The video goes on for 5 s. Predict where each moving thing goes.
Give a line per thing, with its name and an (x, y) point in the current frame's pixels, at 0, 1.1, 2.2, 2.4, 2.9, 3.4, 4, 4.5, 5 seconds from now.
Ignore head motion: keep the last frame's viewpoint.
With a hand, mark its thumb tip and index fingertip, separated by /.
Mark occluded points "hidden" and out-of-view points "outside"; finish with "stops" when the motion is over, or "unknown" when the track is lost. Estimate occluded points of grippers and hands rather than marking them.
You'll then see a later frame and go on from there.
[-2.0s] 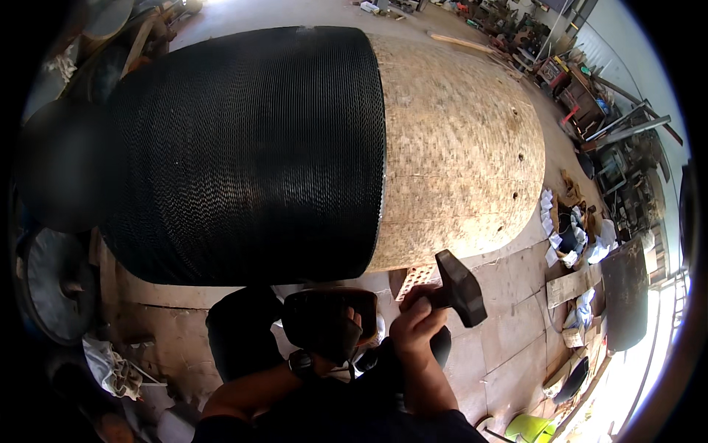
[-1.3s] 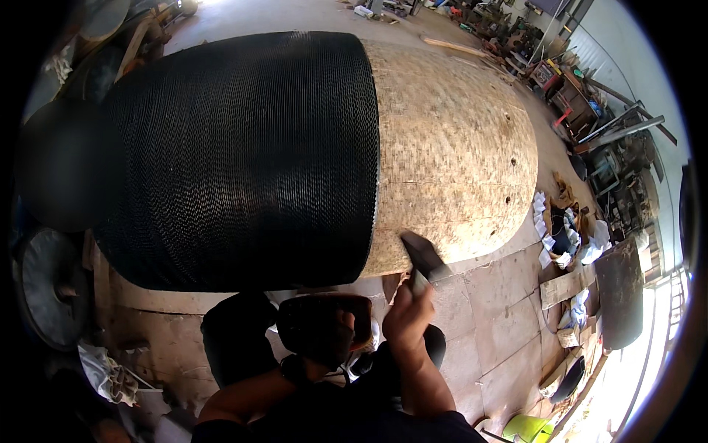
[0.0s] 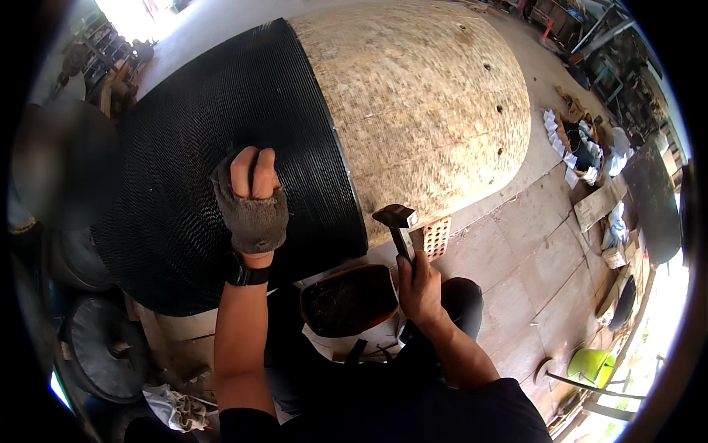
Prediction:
steel hammer: (400, 235) (401, 224) (450, 249) (427, 236) (501, 296) (405, 232) (405, 226) (441, 257) (409, 264)
large wooden barrel half wrapped in black strip: (308, 150) (312, 164) (312, 164) (312, 164) (312, 164) (312, 164) (312, 163) (313, 170) (318, 176)
left hand: (266, 167)/(272, 148) (366, 219)/(362, 190) (397, 319)/(396, 310) (401, 321)/(401, 312) (365, 285)/(362, 272) (311, 232)/(312, 221) (309, 230)/(307, 216) (300, 227)/(304, 207) (371, 268)/(376, 251)
right hand: (399, 261)/(408, 261) (402, 259)/(413, 251) (414, 262)/(417, 264) (421, 271)/(418, 271) (429, 273)/(427, 267) (409, 261)/(413, 259) (413, 258)/(418, 257) (416, 274)/(419, 262) (409, 290)/(418, 284)

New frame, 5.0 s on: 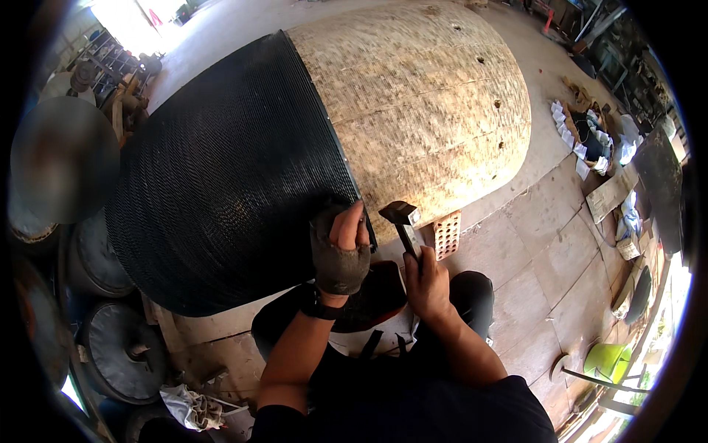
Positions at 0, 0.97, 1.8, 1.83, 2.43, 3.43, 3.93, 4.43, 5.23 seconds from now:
steel hammer: (405, 230) (403, 229) (502, 272) (495, 272) (409, 252) (414, 229) (413, 257) (409, 254) (412, 245)
large wooden barrel half wrapped in black strip: (316, 156) (316, 156) (316, 156) (316, 156) (316, 156) (313, 154) (321, 172) stops
left hand: (359, 226)/(360, 201) (372, 226)/(351, 188) (391, 305)/(391, 295) (392, 306)/(392, 296) (373, 279)/(366, 263) (298, 206)/(308, 187) (343, 235)/(346, 213) (374, 248)/(371, 223) (394, 315)/(394, 297)
right hand: (406, 258)/(415, 253) (407, 261)/(417, 254) (430, 266)/(428, 269) (434, 263)/(432, 266) (417, 278)/(420, 276) (408, 253)/(417, 248) (414, 281)/(423, 274) (412, 281)/(420, 272) (416, 269)/(419, 268)

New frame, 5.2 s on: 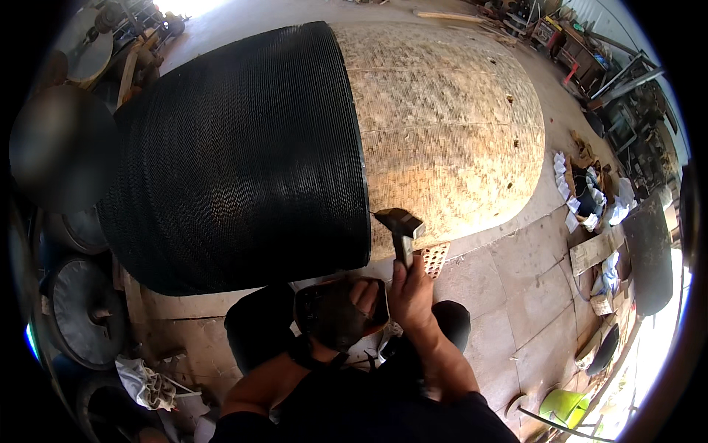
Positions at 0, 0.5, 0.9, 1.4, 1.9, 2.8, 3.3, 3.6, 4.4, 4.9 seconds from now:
steel hammer: (402, 238) (432, 261) (455, 276) (402, 234) (439, 251) (422, 248) (406, 257) (393, 271) (399, 261) (395, 258)
large wooden barrel half wrapped in black strip: (319, 152) (319, 152) (319, 152) (319, 152) (320, 150) (321, 148) (317, 161) (318, 168) stops
left hand: (368, 311)/(372, 291) (371, 317)/(367, 315) (379, 320)/(375, 311) (337, 267)/(342, 248) (321, 202)/(332, 182) (317, 197)/(327, 179) (291, 180)/(307, 155) (347, 248)/(357, 230) (370, 247)/(369, 215) (375, 318)/(373, 302)
right hand: (400, 265)/(404, 265) (418, 285)/(410, 283) (425, 290)/(412, 287) (394, 261)/(389, 273) (413, 271)/(415, 264) (409, 278)/(411, 279) (399, 273)/(406, 265) (389, 299)/(401, 292) (399, 289)/(404, 285) (399, 287)/(401, 284)

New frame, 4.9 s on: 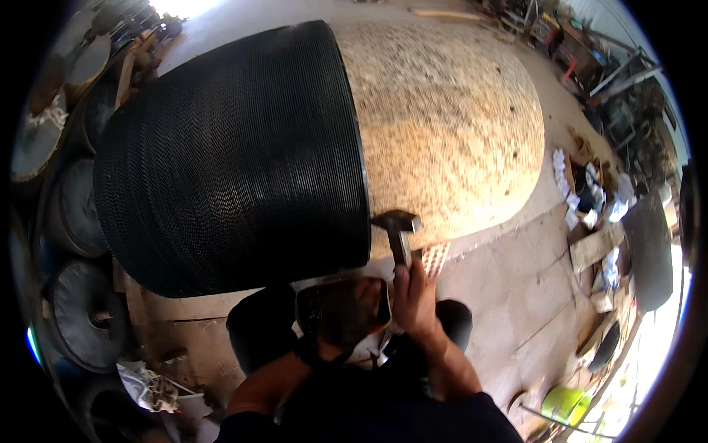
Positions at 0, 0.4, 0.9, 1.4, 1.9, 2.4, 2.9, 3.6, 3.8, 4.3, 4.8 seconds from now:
steel hammer: (398, 237) (409, 243) (447, 254) (416, 233) (413, 243) (419, 249) (413, 236) (404, 264) (402, 261) (407, 260) (402, 255)
large wooden barrel half wrapped in black strip: (317, 152) (317, 152) (317, 152) (317, 152) (321, 149) (323, 145) (318, 149) (325, 168) stops
left hand: (377, 302)/(376, 283) (381, 316)/(380, 307) (381, 324)/(383, 310) (380, 309)/(379, 299) (325, 211)/(328, 197) (327, 210)/(331, 198) (317, 203)/(323, 188) (366, 253)/(375, 234) (364, 250)/(371, 223) (368, 253)/(371, 222) (377, 245)/(370, 214)
right hand: (402, 266)/(404, 265) (406, 273)/(406, 276) (418, 271)/(413, 273) (411, 265)/(407, 268) (406, 271)/(410, 269) (408, 278)/(410, 276) (400, 265)/(409, 261) (400, 293)/(408, 288) (400, 290)/(409, 284) stops

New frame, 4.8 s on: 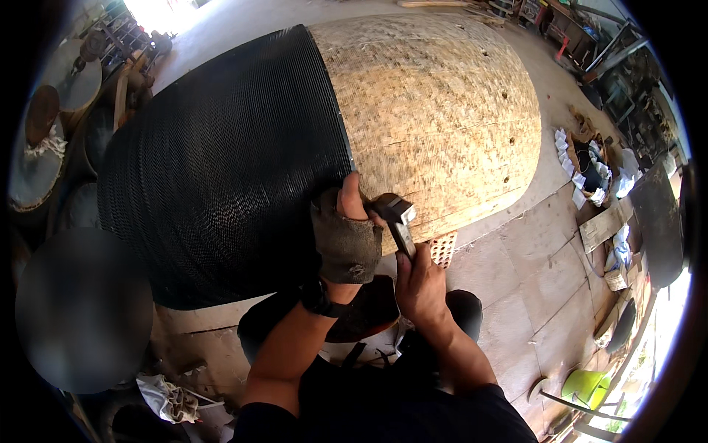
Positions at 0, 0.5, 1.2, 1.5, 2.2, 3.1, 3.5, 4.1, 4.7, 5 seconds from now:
steel hammer: (398, 225) (446, 249) (446, 245) (410, 234) (409, 231) (415, 247) (402, 260) (399, 265) (404, 263) (405, 264)
left hand: (368, 213)/(355, 175) (393, 318)/(388, 302) (395, 316)/(392, 308) (392, 320)/(389, 308) (307, 216)/(308, 194) (281, 204)/(287, 190) (361, 257)/(365, 244) (374, 255)/(372, 230) (380, 310)/(378, 291) (386, 325)/(382, 317)
right hand: (400, 259)/(411, 250) (422, 271)/(423, 270) (426, 273)/(416, 274) (411, 264)/(410, 264) (409, 262)/(414, 261) (408, 258)/(411, 256) (404, 285)/(415, 282) (402, 293)/(412, 285) (408, 291)/(416, 286) (410, 288)/(415, 278)

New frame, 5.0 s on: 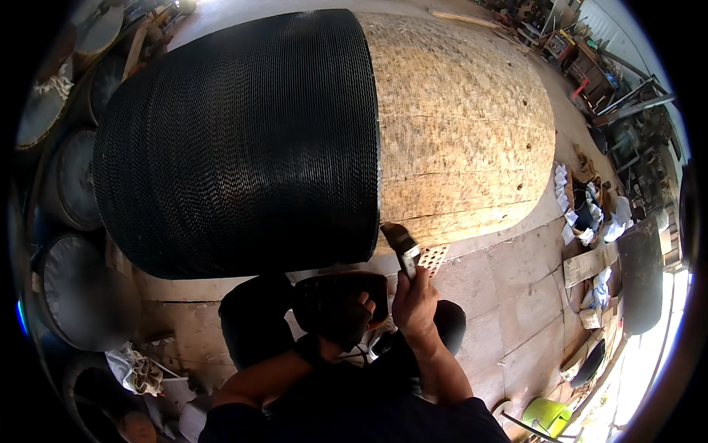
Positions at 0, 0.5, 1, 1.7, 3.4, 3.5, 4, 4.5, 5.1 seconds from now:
steel hammer: (404, 250) (447, 288) (406, 247) (407, 248) (403, 276) (402, 277) (403, 275) (403, 275) (465, 345)
large wooden barrel half wrapped in black strip: (325, 141) (325, 141) (325, 141) (329, 143) (333, 168) stops
left hand: (370, 312)/(367, 304) (376, 316)/(373, 308) (374, 319)/(374, 304) (333, 221)/(346, 211) (370, 267)/(379, 249) (370, 268)/(380, 247) (378, 265)/(384, 237) (373, 325)/(376, 312) (375, 334)/(371, 328)
right hand: (405, 276)/(411, 267) (415, 288)/(418, 285) (403, 273)/(410, 273) (406, 273)/(410, 271) (399, 299)/(409, 297) (398, 300)/(408, 298) (401, 302)/(410, 295) (401, 303)/(407, 291) (437, 332)/(427, 316)

